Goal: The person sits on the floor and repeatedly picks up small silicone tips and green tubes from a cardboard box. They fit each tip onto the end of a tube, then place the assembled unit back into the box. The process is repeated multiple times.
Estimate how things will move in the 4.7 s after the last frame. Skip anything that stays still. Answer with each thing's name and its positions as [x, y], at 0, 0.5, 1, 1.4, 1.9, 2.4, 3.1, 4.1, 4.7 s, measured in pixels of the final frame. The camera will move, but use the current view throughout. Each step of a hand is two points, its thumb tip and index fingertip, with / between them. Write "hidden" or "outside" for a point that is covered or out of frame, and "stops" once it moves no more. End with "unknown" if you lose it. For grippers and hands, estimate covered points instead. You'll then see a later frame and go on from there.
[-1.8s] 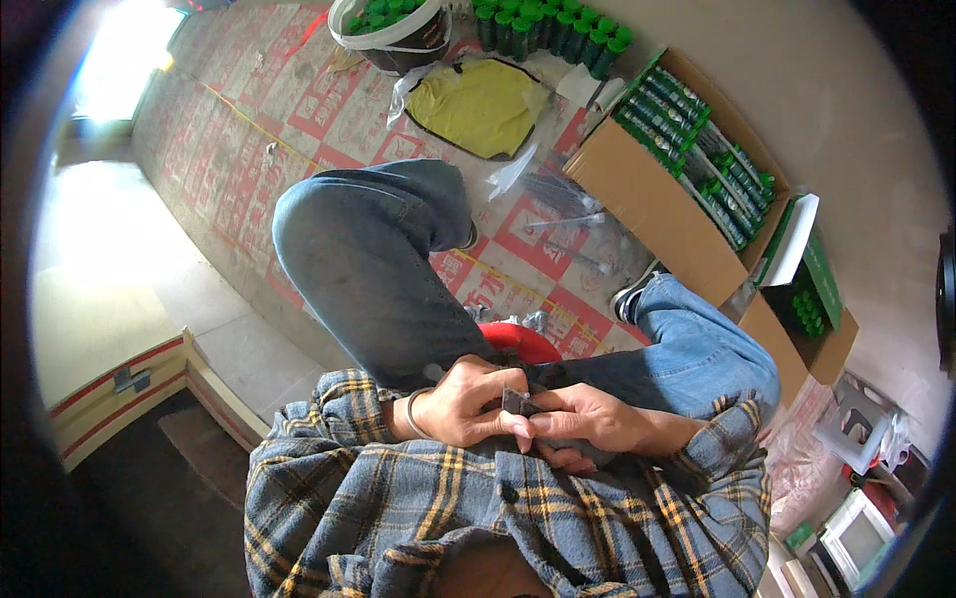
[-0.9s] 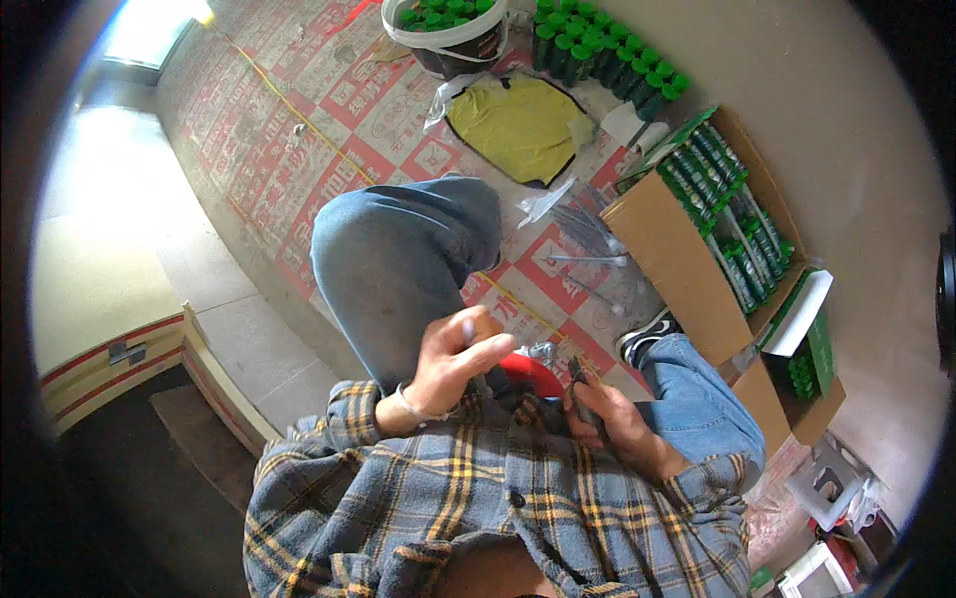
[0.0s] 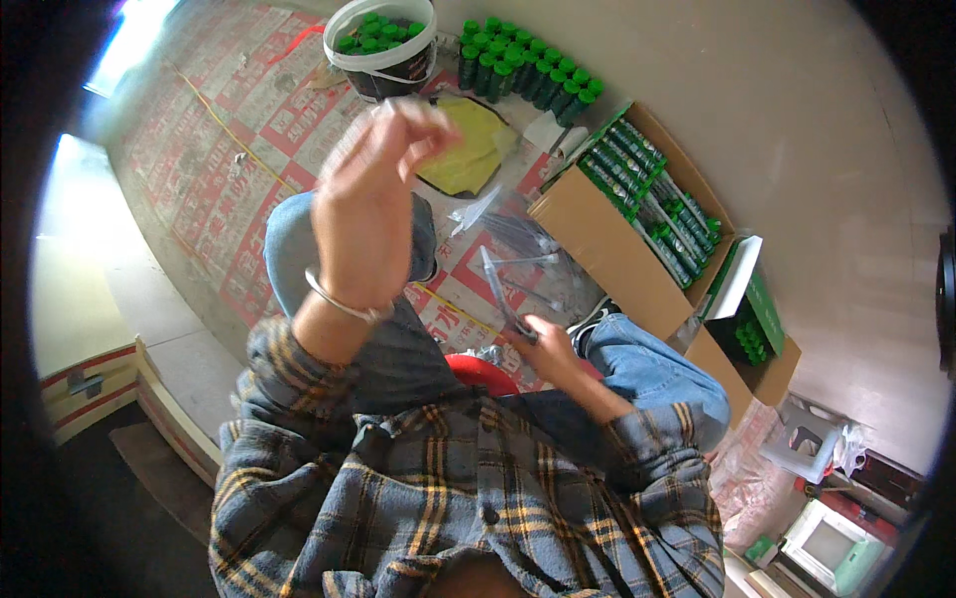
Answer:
dark grey utility knife: [526, 332] [562, 314] [589, 300] [726, 337] [615, 375] [626, 364] [626, 364] [626, 364] hidden
clear plastic nozzle: [494, 284] [567, 262] [562, 287] [562, 287] [562, 287] hidden hidden hidden hidden
clear plastic nozzle: hidden hidden hidden hidden hidden hidden hidden [719, 358] [793, 332]
clear plastic nozzle: hidden hidden hidden hidden hidden hidden hidden [723, 366] [800, 329]
clear plastic nozzle: hidden hidden hidden hidden hidden hidden hidden [724, 364] [802, 307]
left hand: [390, 115]/[431, 119] [493, 54]/[494, 80] [557, 114]/[558, 131] [494, 329]/[498, 323] [502, 311]/[511, 305] [492, 290]/[495, 279] [510, 316]/[509, 309] [516, 326]/[511, 321] [645, 313]/[643, 326]
right hand: [510, 338]/[518, 327] [573, 269]/[576, 265] [581, 316]/[579, 311] [703, 323]/[697, 323] [603, 372]/[600, 378] [713, 414]/[712, 416] [697, 342]/[699, 340] [700, 346]/[701, 343] [784, 337]/[792, 314]

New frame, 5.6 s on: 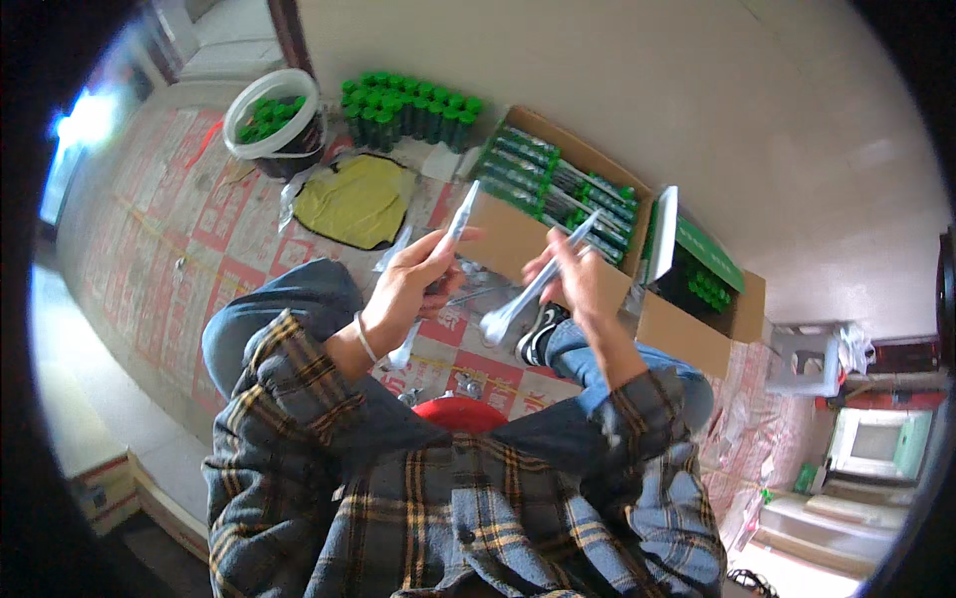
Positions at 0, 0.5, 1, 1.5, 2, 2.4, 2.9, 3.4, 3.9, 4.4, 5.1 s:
dark grey utility knife: hidden hidden hidden hidden [588, 358] [610, 343] [692, 276] [525, 276] [554, 266] [539, 272] [541, 286]
clear plastic nozzle: [439, 269] [443, 274] [447, 264] [441, 274] [468, 288] [454, 301] [466, 278] [467, 317] [482, 315] [477, 315] [474, 316]
clear plastic nozzle: [538, 281] [588, 241] [502, 196] stops
clear plastic nozzle: [544, 275] [597, 237] [514, 192] stops
left hand: [454, 242]/[476, 240] [461, 246]/[476, 238] [462, 230]/[475, 231] [454, 220]/[466, 210] [488, 223]/[494, 228] [499, 226]/[506, 228] [500, 227]/[511, 235] [474, 290]/[495, 281] [487, 292]/[501, 286] [489, 298]/[490, 294] [512, 325]/[481, 319]
right hand: [555, 233]/[544, 255] [582, 265]/[577, 253] [503, 217]/[490, 199] [691, 299]/[690, 305] [565, 357]/[572, 362] [597, 385]/[598, 381] [701, 254]/[681, 227] [494, 306]/[480, 323] [509, 304]/[488, 323] [512, 304]/[494, 328] [510, 315]/[511, 346]

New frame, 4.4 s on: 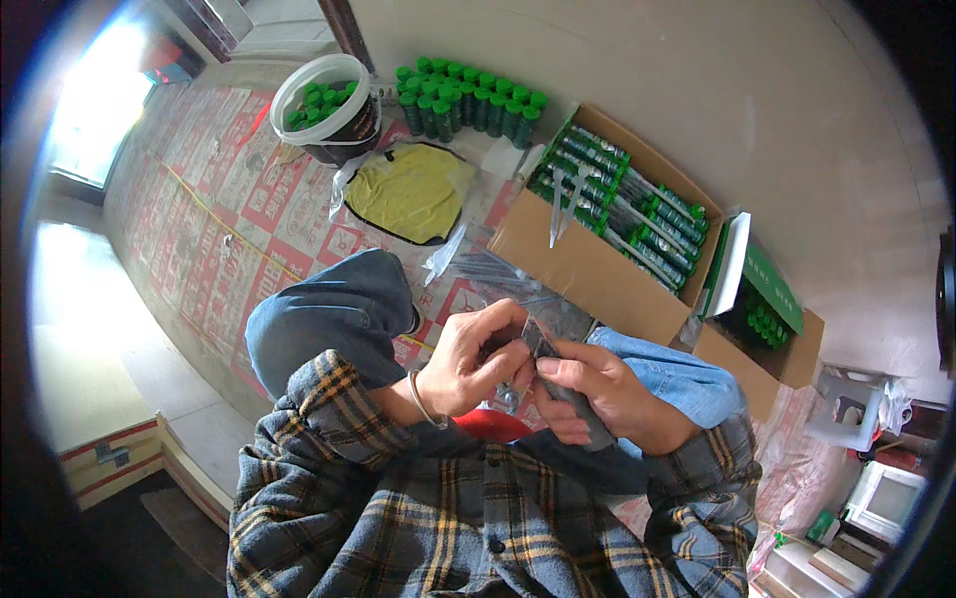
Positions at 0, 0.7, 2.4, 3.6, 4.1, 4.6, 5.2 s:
dark grey utility knife: [565, 383] [567, 398] [563, 405] [555, 409] [567, 392] [613, 366] [652, 336]
clear plastic nozzle: [508, 366] [504, 366] [494, 376] [483, 382] [476, 365] [470, 348] [482, 320]
left hand: [523, 350]/[525, 343] [543, 383]/[513, 367] [542, 391]/[526, 376] [527, 401]/[525, 375] [506, 355]/[495, 341] [521, 330]/[492, 347] [433, 254]/[448, 268]
right hand: [546, 363]/[524, 383] [542, 375]/[539, 406] [541, 378]/[540, 414] [534, 395]/[534, 424] [564, 356]/[554, 389] [601, 323]/[594, 360] [675, 263]/[653, 293]

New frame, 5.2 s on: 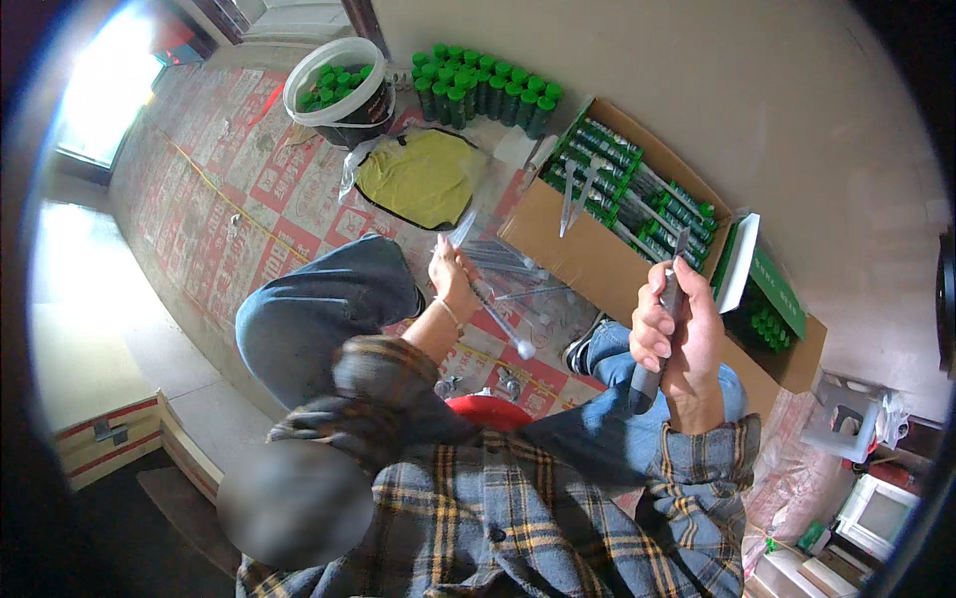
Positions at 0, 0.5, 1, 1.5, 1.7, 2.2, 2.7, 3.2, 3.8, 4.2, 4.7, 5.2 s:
dark grey utility knife: [659, 329] [681, 310] [703, 309] [674, 334] [623, 376] [589, 356] [587, 362] [589, 364] [586, 372] [584, 378] [594, 379] [694, 345]
clear plastic nozzle: [488, 306] [492, 285] hidden hidden hidden hidden hidden hidden hidden hidden hidden hidden
clear plastic nozzle: [566, 197] [566, 197] [566, 197] [495, 139] [542, 289] [507, 307] [505, 319] [506, 320] [497, 334] [463, 333] [473, 330] [343, 247]
left hand: [442, 239]/[456, 253] [489, 245]/[487, 251] [553, 236]/[568, 222] [609, 152]/[633, 136] [579, 267]/[588, 273] [538, 308]/[543, 305] [534, 314]/[556, 309] [538, 311]/[557, 314] [553, 350]/[542, 328] [546, 357]/[542, 329] [558, 359]/[544, 333] [361, 206]/[398, 199]
right hand: [684, 257]/[661, 286] [710, 253]/[686, 278] [728, 257]/[701, 280] [673, 292]/[646, 323] [605, 354]/[584, 380] [564, 324]/[551, 362] [562, 336]/[552, 369] [564, 341]/[552, 371] [562, 348]/[560, 385] [553, 350]/[556, 389] [574, 351]/[552, 374] [693, 265]/[682, 297]

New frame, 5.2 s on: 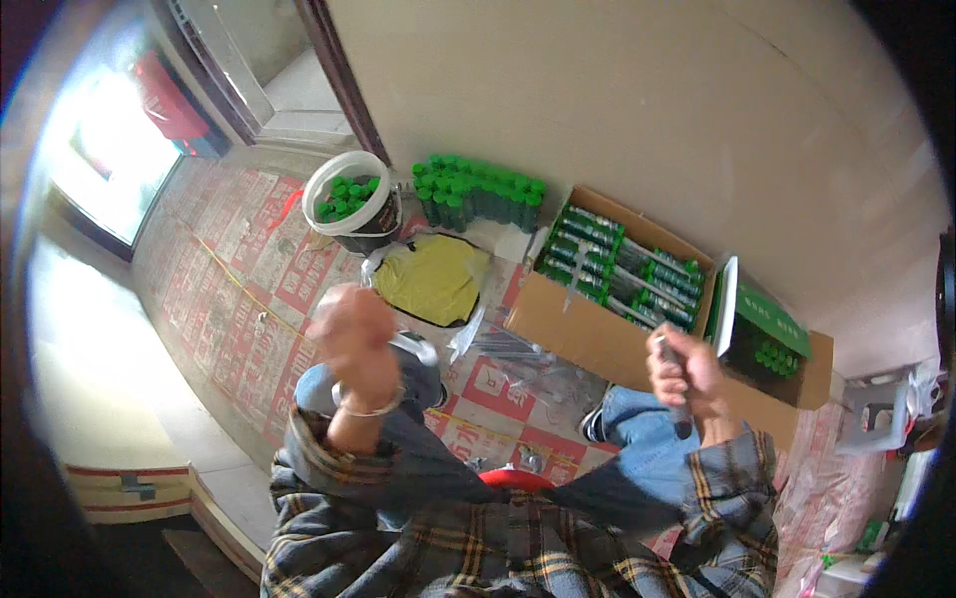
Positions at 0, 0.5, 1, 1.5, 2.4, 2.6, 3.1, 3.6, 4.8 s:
dark grey utility knife: [672, 383] [631, 374] [587, 385] [575, 386] [571, 406] [571, 408] [574, 409] [603, 391] [569, 411]
clear plastic nozzle: [385, 335] [500, 380] [530, 356] [516, 359] [463, 368] [468, 370] [472, 376] [492, 361] [480, 379]
left hand: [399, 305]/[422, 300] [507, 321]/[549, 340] [536, 335]/[554, 330] [538, 345]/[558, 337] [532, 385]/[535, 360] [535, 388]/[531, 365] [533, 389]/[531, 370] [530, 377]/[520, 367] [538, 412]/[520, 383]
right hand: [660, 317]/[655, 345] [626, 328]/[618, 363] [573, 354]/[568, 390] [557, 358]/[548, 388] [547, 383]/[544, 414] [546, 389]/[553, 418] [545, 393]/[550, 419] [583, 366]/[583, 396] [540, 394]/[536, 425]

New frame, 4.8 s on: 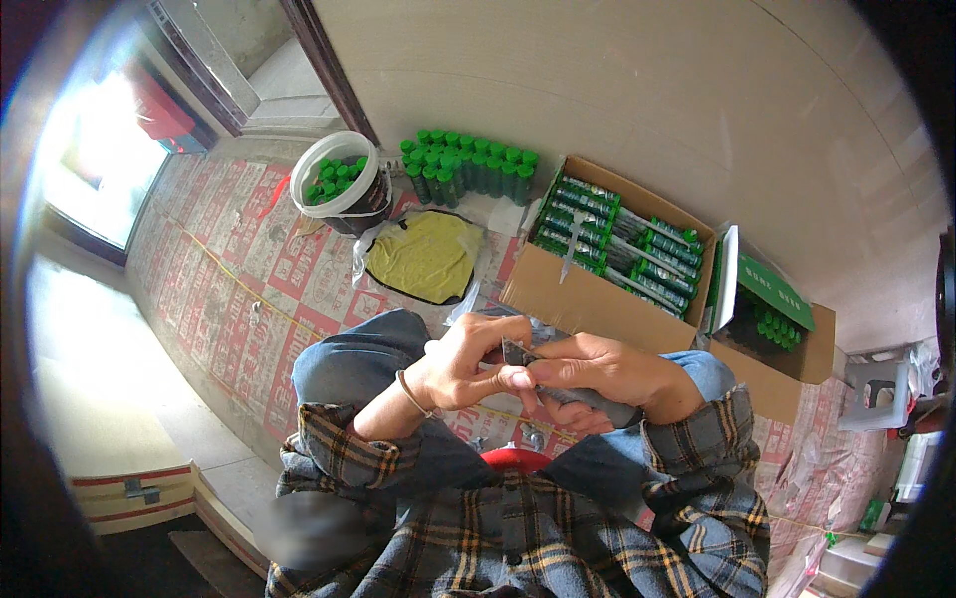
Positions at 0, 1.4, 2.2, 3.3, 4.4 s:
dark grey utility knife: [568, 386] [590, 331] [576, 327] [561, 361] [575, 388]
clear plastic nozzle: [471, 354] [472, 332] [486, 349] [503, 328] [498, 351]
left hand: [534, 388]/[514, 357] [501, 340]/[501, 361] [486, 277]/[486, 328] [519, 307]/[528, 300] [536, 327]/[541, 326]
right hand: [535, 369]/[533, 403] [561, 306]/[562, 328] [555, 296]/[551, 309] [534, 326]/[524, 367] [560, 327]/[549, 387]

